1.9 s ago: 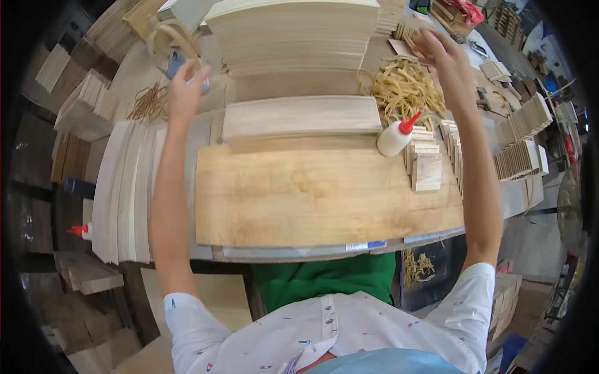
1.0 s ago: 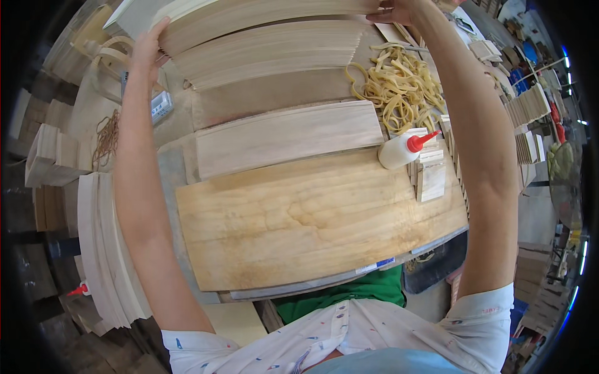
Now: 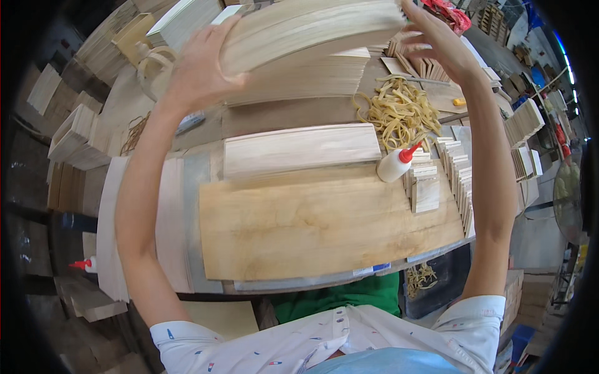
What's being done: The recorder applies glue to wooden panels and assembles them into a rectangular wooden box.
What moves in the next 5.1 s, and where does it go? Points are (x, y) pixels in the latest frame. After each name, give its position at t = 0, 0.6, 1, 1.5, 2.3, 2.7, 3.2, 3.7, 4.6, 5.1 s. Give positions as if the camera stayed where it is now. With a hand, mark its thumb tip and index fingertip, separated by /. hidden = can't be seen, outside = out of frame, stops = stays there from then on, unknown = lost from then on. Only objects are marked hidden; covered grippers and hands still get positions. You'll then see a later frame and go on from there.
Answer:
bundle of pinkish wooden panels: (312, 34) (299, 245) (296, 237) (292, 140) (299, 132) (296, 133) (300, 144) stops
bundle of pale wooden panels: (301, 73) (301, 73) (301, 73) (301, 73) (301, 73) (301, 73) (301, 73) (291, 63) (289, 52) (282, 91)
left hand: (239, 72)/(235, 17) (191, 286)/(210, 239) (202, 277)/(198, 241) (197, 126)/(204, 125) (214, 124)/(220, 126) (214, 126)/(220, 127) (215, 78)/(209, 82) (224, 61)/(222, 66) (251, 71)/(261, 36) (211, 95)/(219, 24)
right hand: (400, 11)/(404, 13) (372, 209)/(364, 174) (374, 206)/(369, 186) (378, 105)/(374, 104) (370, 109)/(374, 113) (370, 114)/(373, 120) (372, 48)/(373, 55) (358, 44)/(369, 55) (360, 25)/(372, 35) (459, 31)/(421, 22)

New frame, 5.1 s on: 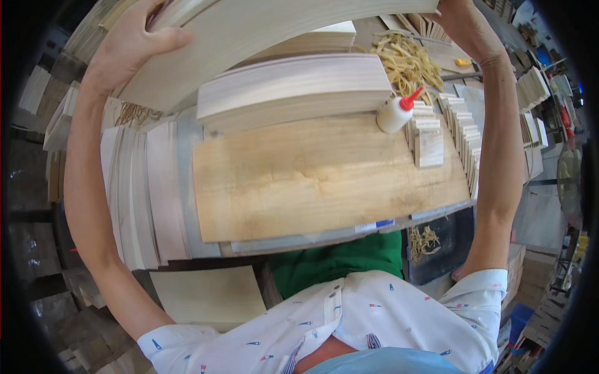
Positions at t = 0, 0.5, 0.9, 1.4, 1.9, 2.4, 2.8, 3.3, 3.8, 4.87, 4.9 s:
bundle of pale wooden panels: (267, 26) (292, 60) (296, 61) (296, 58) (305, 73) (305, 73) hidden hidden hidden hidden hidden
thin pale wooden panel: hidden (289, 53) (294, 55) (294, 44) (306, 36) (296, 33) (316, 173) (319, 223) (319, 198) stops
thin grainy wooden panel: hidden hidden hidden hidden hidden hidden (321, 157) (322, 190) (324, 165) (316, 162) (316, 162)
left hand: (193, 39)/outside (232, 39)/(229, 50) (247, 38)/(239, 46) (229, 80)/(226, 29) (266, 72)/(283, 20) (262, 67)/(281, 9) (303, 208)/(312, 162) (322, 251)/(330, 217) (314, 226)/(319, 191) (272, 220)/(245, 184) (272, 221)/(244, 184)
right hand: outside (376, 27)/(378, 39) (376, 35)/(378, 46) (410, 32)/(409, 29) (421, 193)/(419, 177) (416, 196)/(416, 176) (401, 196)/(413, 166) (390, 231)/(386, 197) (388, 214)/(393, 181) (385, 187)/(397, 159) (384, 187)/(395, 159)

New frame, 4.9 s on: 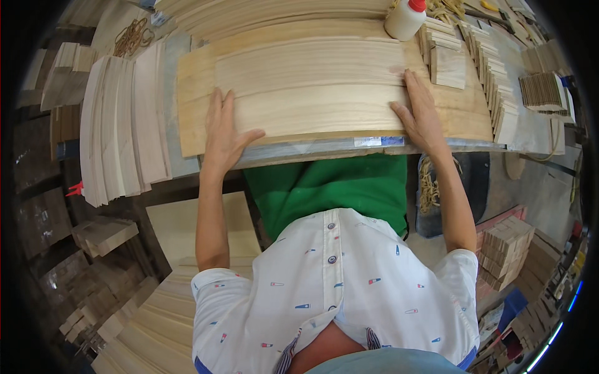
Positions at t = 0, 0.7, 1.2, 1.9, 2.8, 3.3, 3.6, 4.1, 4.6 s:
white glue bottle with red nozzle: (405, 18) (405, 18) (405, 18) (421, 19) (391, 63) (413, 76) (413, 83) (419, 89) (416, 71)
left hand: (260, 132)/(230, 91) (255, 131)/(223, 95) (262, 141)/(233, 96) (343, 104)/(318, 49) (296, 373)/(289, 363) outside/(308, 371) outside outside/(348, 370) outside
right hand: (393, 102)/(407, 72) (385, 100)/(406, 76) (429, 44)/(450, 29) (413, 27)/(423, 5) (410, 96)/(399, 55) (433, 104)/(419, 67) (434, 109)/(420, 68) (436, 112)/(427, 81) (436, 96)/(427, 68)

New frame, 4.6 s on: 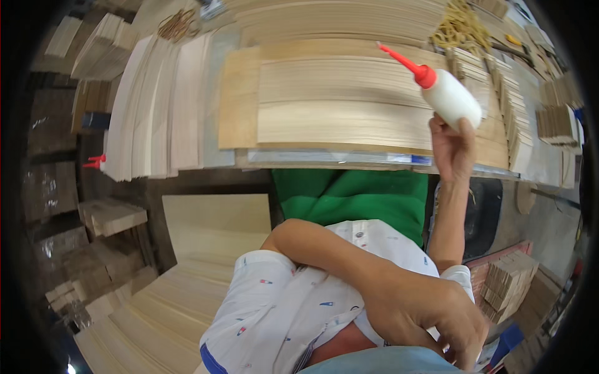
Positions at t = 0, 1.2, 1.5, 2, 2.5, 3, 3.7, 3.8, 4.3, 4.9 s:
white glue bottle with red nozzle: (449, 98) (440, 81) (415, 60) (316, 27) (301, 30) (315, 29) (440, 49) (455, 53) (490, 67) (308, 64)
left hand: outside/(448, 373) (375, 168)/(382, 134) (328, 148)/(324, 91) (328, 143)/(323, 90) unknown
right hand: (464, 122)/(457, 97) (457, 90)/(443, 74) (431, 61)/(421, 49) (313, 30)/(320, 16) (296, 35)/(306, 16) (309, 36)/(319, 15) (438, 53)/(446, 36) (452, 58)/(459, 41) (495, 69)/(490, 57) (301, 71)/(315, 47)

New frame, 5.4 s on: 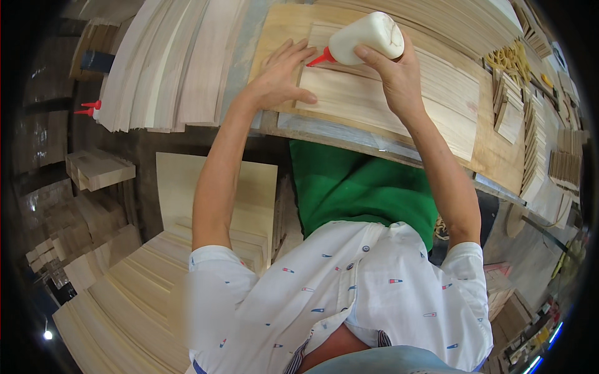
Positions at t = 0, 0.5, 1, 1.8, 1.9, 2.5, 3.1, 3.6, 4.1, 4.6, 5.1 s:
white glue bottle with red nozzle: (364, 40) (477, 90) (523, 126) (522, 132) (520, 129) (516, 125) (517, 143) (515, 165) (509, 192) (522, 161) (320, 26)
left hand: (314, 101)/(314, 49) (305, 99)/(308, 51) (298, 100)/(302, 49) (371, 136)/(402, 85) (371, 136)/(402, 86) unknown
right hand: (358, 48)/(373, 26) (472, 96)/(481, 74) (520, 128)/(524, 111) (520, 131)/(521, 128) (518, 126)/(520, 125) (516, 122)/(518, 126) (515, 141)/(518, 139) (513, 163)/(517, 157) (505, 193)/(512, 186) (527, 173)/(527, 149) (327, 29)/(321, 13)

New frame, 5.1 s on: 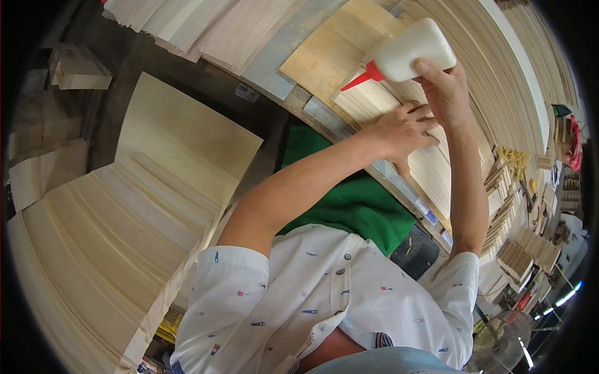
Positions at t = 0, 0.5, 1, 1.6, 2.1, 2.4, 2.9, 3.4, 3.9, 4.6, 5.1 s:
white glue bottle with red nozzle: (413, 50) (395, 50) (413, 35) (432, 23) (453, 29) (526, 150) (493, 163) (494, 161) (509, 179) stops
left hand: (403, 170)/(437, 143) (405, 171)/(437, 144) (404, 172)/(435, 143) (403, 172)/(435, 143) (402, 173)/(435, 142) (396, 171)/(433, 140) (391, 167)/(432, 137) (390, 166)/(430, 135) (406, 127)/(421, 87) (268, 18)/outside (271, 9)/outside
right hand: (419, 58)/(413, 37) (399, 62)/(399, 29) (418, 45)/(419, 19) (434, 32)/(439, 11) (448, 32)/(464, 18) (533, 161)/(531, 144) (495, 172)/(501, 161) (502, 157)/(500, 151) (493, 245)/(489, 235) (466, 334)/(472, 325) outside

